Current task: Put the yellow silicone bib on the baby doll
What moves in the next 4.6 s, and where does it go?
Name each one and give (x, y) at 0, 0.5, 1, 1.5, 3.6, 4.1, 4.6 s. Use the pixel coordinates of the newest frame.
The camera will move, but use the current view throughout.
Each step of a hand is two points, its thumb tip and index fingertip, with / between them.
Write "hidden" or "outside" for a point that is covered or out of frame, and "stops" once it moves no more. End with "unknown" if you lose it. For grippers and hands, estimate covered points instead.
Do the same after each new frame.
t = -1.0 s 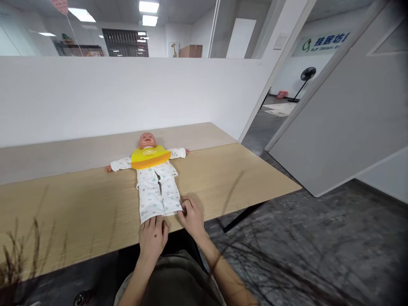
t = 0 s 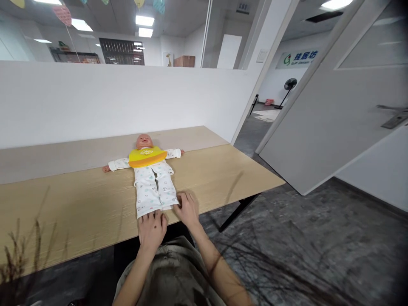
left hand: (161, 216)/(159, 210) (160, 216)/(158, 209) (158, 218)/(158, 209) (158, 218)/(158, 209) (110, 171)/(110, 173) unknown
right hand: (178, 202)/(177, 198) (174, 221)/(171, 210) (167, 220)/(164, 206) (167, 220)/(162, 208) (184, 153)/(183, 155) (171, 144)/(170, 145) (157, 142)/(153, 148)

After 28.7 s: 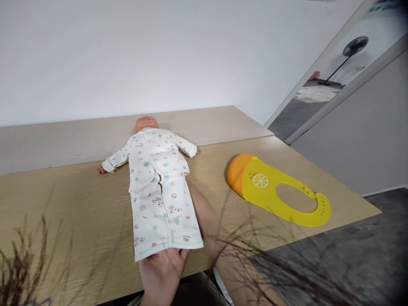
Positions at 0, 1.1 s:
left hand: (146, 233)/(153, 211) (153, 241)/(155, 219)

